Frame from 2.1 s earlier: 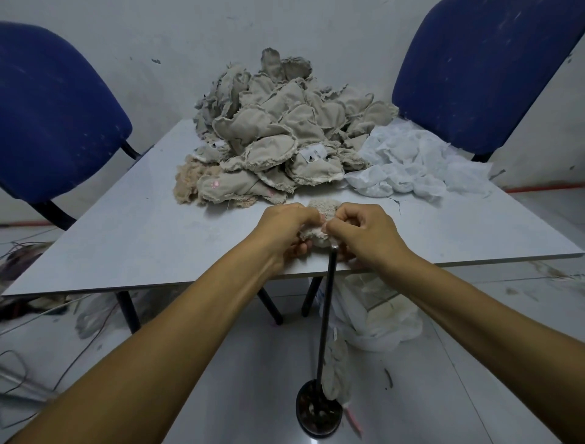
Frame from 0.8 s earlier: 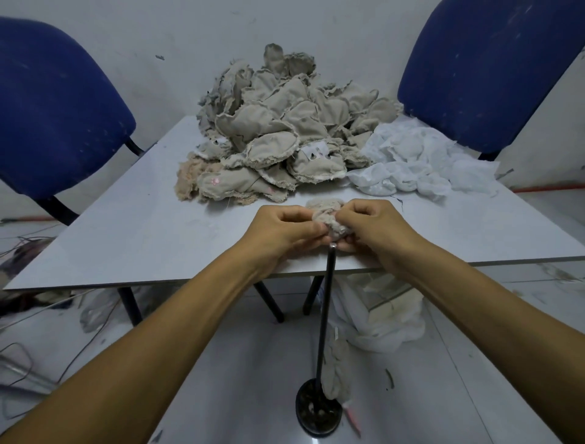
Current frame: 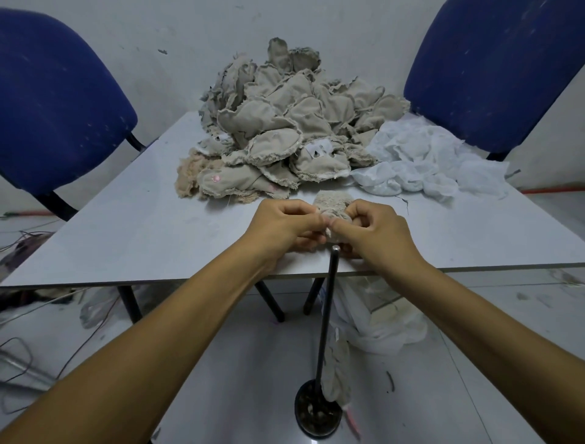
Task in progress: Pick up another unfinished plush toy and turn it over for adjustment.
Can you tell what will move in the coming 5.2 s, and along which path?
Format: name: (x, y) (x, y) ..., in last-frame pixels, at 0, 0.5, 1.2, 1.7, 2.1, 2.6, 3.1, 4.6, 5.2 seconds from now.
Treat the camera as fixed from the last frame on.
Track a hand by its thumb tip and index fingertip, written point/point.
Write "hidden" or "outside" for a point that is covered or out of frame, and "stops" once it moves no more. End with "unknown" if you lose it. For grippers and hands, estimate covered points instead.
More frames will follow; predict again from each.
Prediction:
beige plush toy with pink hat: (333, 211) (330, 214) (331, 219) (360, 198) (344, 182) (358, 197) (361, 184) (360, 217) (362, 219)
left hand: (330, 223)/(325, 221) (322, 221)/(316, 222) (323, 237)/(315, 239) (327, 231)/(314, 228) (322, 226)/(303, 225) (329, 240)/(318, 239) (305, 233)/(321, 226) (321, 247)/(328, 243) (328, 254)/(333, 241)
right hand: (330, 222)/(345, 232) (319, 236)/(334, 236) (327, 249)/(347, 251) (353, 245)/(367, 237) (353, 233)/(361, 217) (367, 243)/(373, 234) (370, 229)/(376, 228) (363, 258)/(364, 266) (357, 259)/(358, 265)

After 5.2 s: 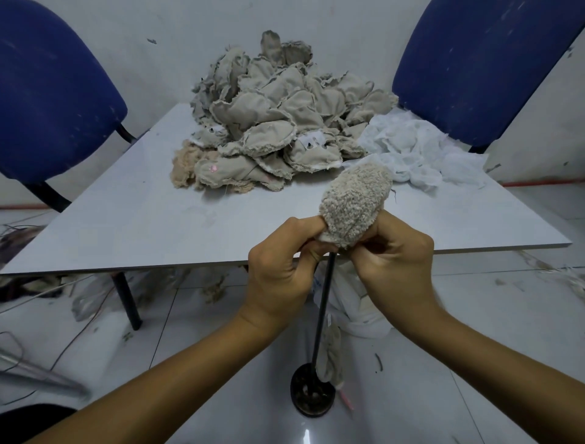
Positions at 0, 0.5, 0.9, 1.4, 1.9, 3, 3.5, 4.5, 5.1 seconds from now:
beige plush toy with pink hat: (354, 203) (338, 270) (333, 229) (309, 188) (315, 207) (310, 199) (310, 204) (308, 215) (305, 187)
left hand: (324, 235)/(328, 223) (315, 287)/(318, 287) (309, 265)/(312, 248) (305, 200)/(302, 196) (307, 212)/(310, 214) (308, 209)/(305, 211) (304, 212)/(297, 180) (309, 205)/(311, 191) (287, 180)/(289, 171)
right hand: (349, 241)/(351, 246) (335, 283)/(336, 281) (343, 254)/(344, 246) (318, 215)/(317, 207) (321, 207)/(326, 217) (315, 213)/(325, 222) (341, 181)/(343, 182) (322, 211)/(321, 216) (352, 177)/(351, 187)

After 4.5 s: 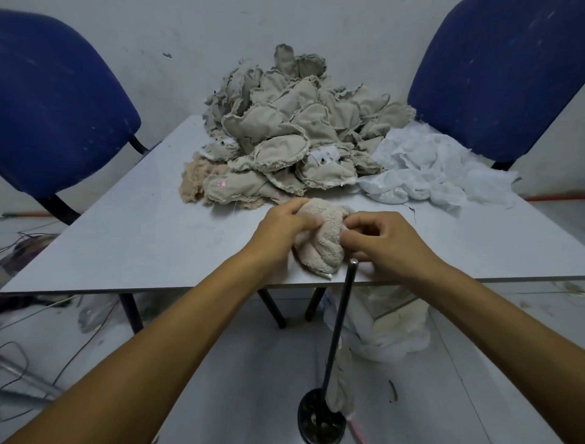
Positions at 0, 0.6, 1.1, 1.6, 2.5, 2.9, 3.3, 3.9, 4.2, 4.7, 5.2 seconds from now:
beige plush toy with pink hat: (322, 236) (319, 207) (355, 222) (346, 223) (349, 219) (344, 247) (348, 244) (328, 279) (346, 286) (362, 271) (359, 290)
left hand: (322, 225)/(324, 211) (299, 199)/(302, 190) (319, 247)/(343, 243) (342, 206)/(337, 191) (345, 225)/(353, 177) (327, 226)/(324, 224) (324, 258)/(321, 250) (353, 281)/(343, 254) (337, 300)/(329, 266) (346, 296)/(344, 258) (349, 295)/(332, 287)
right hand: (337, 232)/(336, 238) (369, 197)/(369, 208) (366, 196)/(375, 176) (370, 226)/(369, 171) (358, 217)/(355, 194) (358, 226)/(362, 228) (364, 251)/(368, 244) (358, 277)/(360, 265) (384, 290)/(382, 254) (366, 293)/(383, 220) (354, 294)/(364, 287)

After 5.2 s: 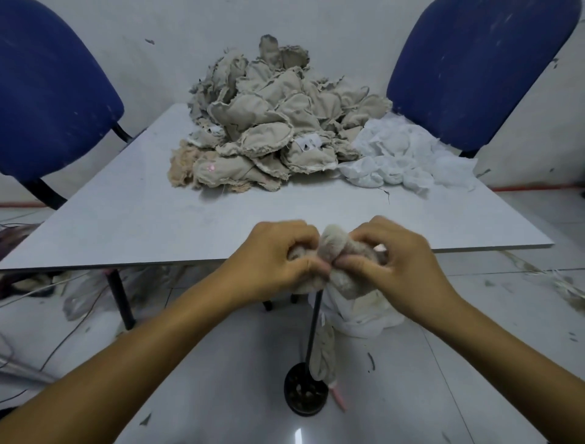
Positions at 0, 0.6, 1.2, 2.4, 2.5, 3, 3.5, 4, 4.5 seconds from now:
beige plush toy with pink hat: (336, 256) (330, 250) (320, 268) (310, 270) (309, 256) (312, 268) (310, 270) (315, 206) (313, 225)
left hand: (328, 262)/(313, 256) (313, 280)/(314, 261) (328, 261)/(323, 244) (329, 257)/(321, 250) (321, 235)/(324, 225) (298, 285)/(293, 273) (296, 288)/(308, 271) (277, 184)/(270, 145) (303, 204)/(307, 206)
right hand: (332, 259)/(340, 253) (316, 250)/(325, 218) (323, 254)/(330, 246) (315, 285)/(319, 249) (314, 291)/(315, 255) (325, 276)/(323, 266) (313, 277)/(316, 281) (348, 162)/(362, 121) (364, 185)/(362, 156)

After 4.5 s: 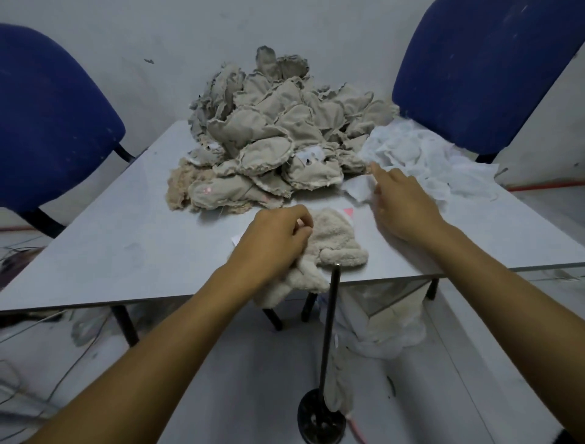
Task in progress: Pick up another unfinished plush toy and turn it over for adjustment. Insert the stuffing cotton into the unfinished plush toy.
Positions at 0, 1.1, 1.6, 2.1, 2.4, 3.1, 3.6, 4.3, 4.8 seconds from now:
beige plush toy with pink hat: (320, 249) (308, 271) (307, 273) (302, 266) (306, 274) (313, 273) (328, 260) (336, 252) (347, 254)
piece of white stuffing cotton: (362, 188) (337, 214) (332, 231) (326, 238) (324, 240) (320, 246) (323, 231) hidden hidden
left hand: (307, 226)/(312, 227) (312, 236)/(315, 220) (304, 235)/(301, 208) (306, 224)/(299, 215) (307, 230)/(305, 223) (312, 227)/(318, 223) (334, 239)/(332, 220) (332, 236)/(341, 216) (344, 234)/(354, 215)
right hand: (375, 199)/(371, 168) (320, 215)/(323, 200) (317, 231)/(321, 219) (317, 241)/(316, 231) (319, 256)/(310, 240) (327, 249)/(315, 223) (329, 240)/(341, 199) (350, 233)/(343, 203) (357, 236)/(351, 202)

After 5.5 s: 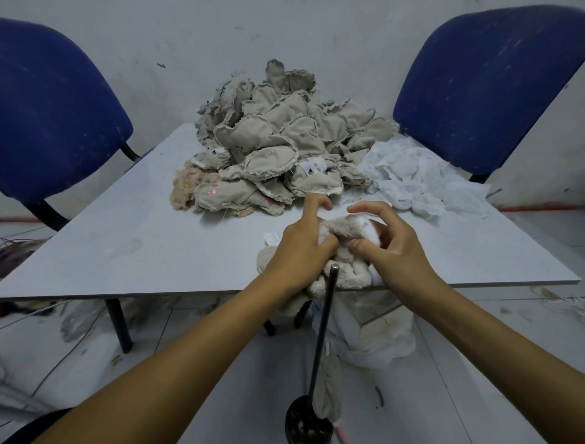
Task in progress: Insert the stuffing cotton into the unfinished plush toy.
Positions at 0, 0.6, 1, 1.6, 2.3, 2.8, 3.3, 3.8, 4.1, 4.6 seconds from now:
beige plush toy with pink hat: (340, 256) (342, 259) (343, 257) (340, 256) (336, 259) (328, 239) (348, 198) (346, 211) (332, 198) (332, 216)
left hand: (331, 238)/(335, 210) (335, 248)/(345, 203) (333, 235)/(338, 213) (330, 241)/(330, 223) (332, 240)/(338, 197) (330, 236)/(325, 195) (309, 167)/(311, 152) (326, 205)/(336, 193) (306, 168)/(306, 166) (317, 176)/(319, 178)
right hand: (352, 244)/(346, 213) (350, 246)/(341, 215) (351, 250)/(339, 220) (358, 246)/(352, 205) (355, 248)/(347, 205) (349, 224)/(357, 181) (380, 167)/(375, 148) (359, 180)/(349, 166) (355, 178)/(352, 159) (350, 193)/(342, 186)

